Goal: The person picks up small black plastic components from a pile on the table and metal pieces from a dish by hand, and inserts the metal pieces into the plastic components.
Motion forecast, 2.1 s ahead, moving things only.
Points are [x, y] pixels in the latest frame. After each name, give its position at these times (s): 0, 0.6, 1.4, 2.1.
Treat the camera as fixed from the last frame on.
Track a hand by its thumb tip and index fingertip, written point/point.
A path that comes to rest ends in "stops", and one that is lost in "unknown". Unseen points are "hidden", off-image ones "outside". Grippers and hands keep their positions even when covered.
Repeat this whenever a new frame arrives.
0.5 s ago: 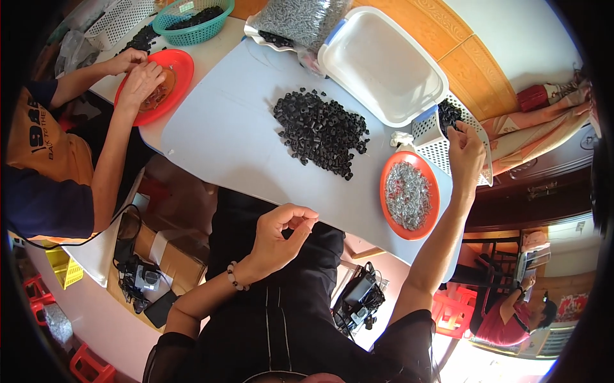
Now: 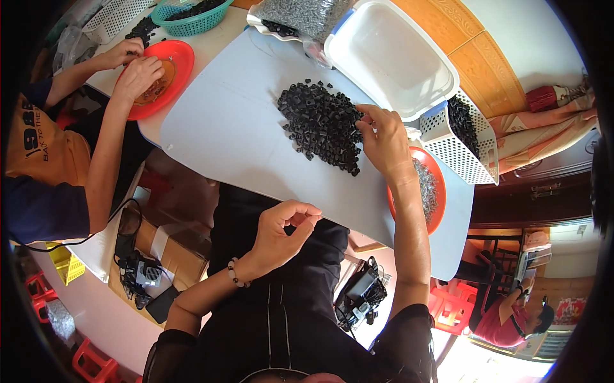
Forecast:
small black plastic component: hidden [357, 134] [320, 211] [325, 207]
left hand: [315, 220]/[318, 213] [316, 218]/[318, 211] [323, 218]/[325, 212] [329, 215]/[331, 208]
right hand: [364, 122]/[362, 111] [360, 141]/[361, 131] [345, 219]/[339, 200] [409, 185]/[409, 183]

